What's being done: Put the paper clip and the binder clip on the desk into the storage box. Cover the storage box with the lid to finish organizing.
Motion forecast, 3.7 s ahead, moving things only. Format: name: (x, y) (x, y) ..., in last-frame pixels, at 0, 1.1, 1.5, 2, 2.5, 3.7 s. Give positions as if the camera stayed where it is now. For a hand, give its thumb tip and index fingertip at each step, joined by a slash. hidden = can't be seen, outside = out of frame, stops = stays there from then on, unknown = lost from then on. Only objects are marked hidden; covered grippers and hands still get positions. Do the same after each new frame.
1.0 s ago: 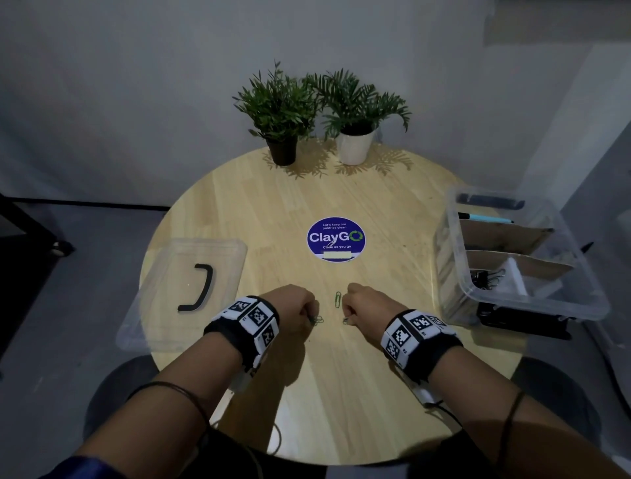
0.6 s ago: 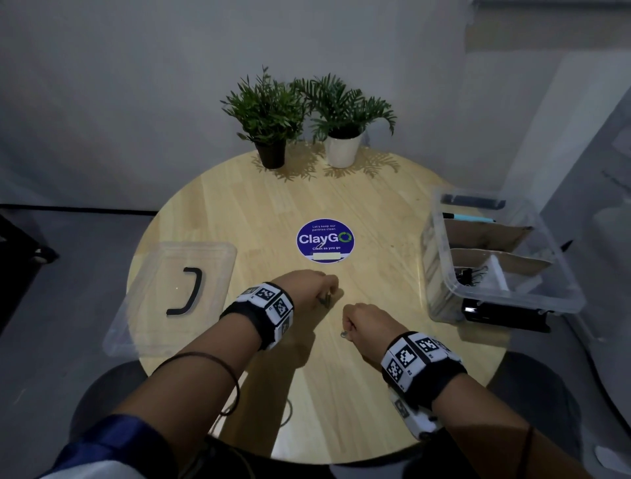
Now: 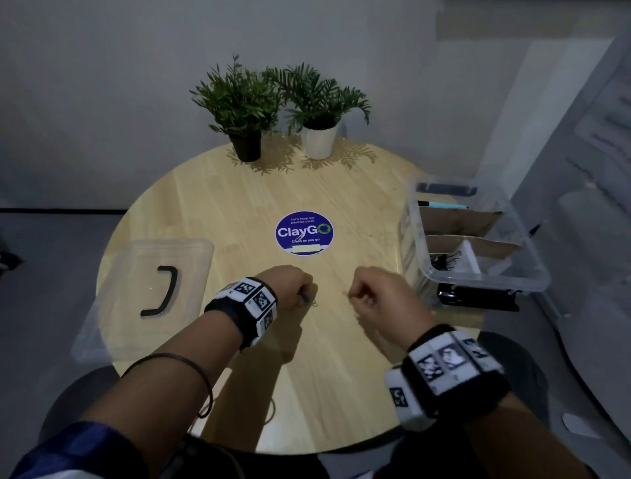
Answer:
clear lid with black handle: (148, 297) (148, 297) (151, 297) (155, 296) (353, 200) (399, 240)
clear plastic storage box: (467, 247) (467, 247) (467, 247) (467, 247) (467, 247) (392, 268)
left hand: (300, 297)/(304, 294) (456, 275)/(453, 254) (207, 261)/(196, 246) (117, 304)/(104, 306) (320, 240)/(301, 215) (342, 244)/(337, 267)
right hand: (355, 301)/(352, 302) (517, 285)/(513, 265) (335, 264)/(329, 251) (179, 312)/(196, 281) (389, 215)/(402, 188) (443, 219)/(470, 236)

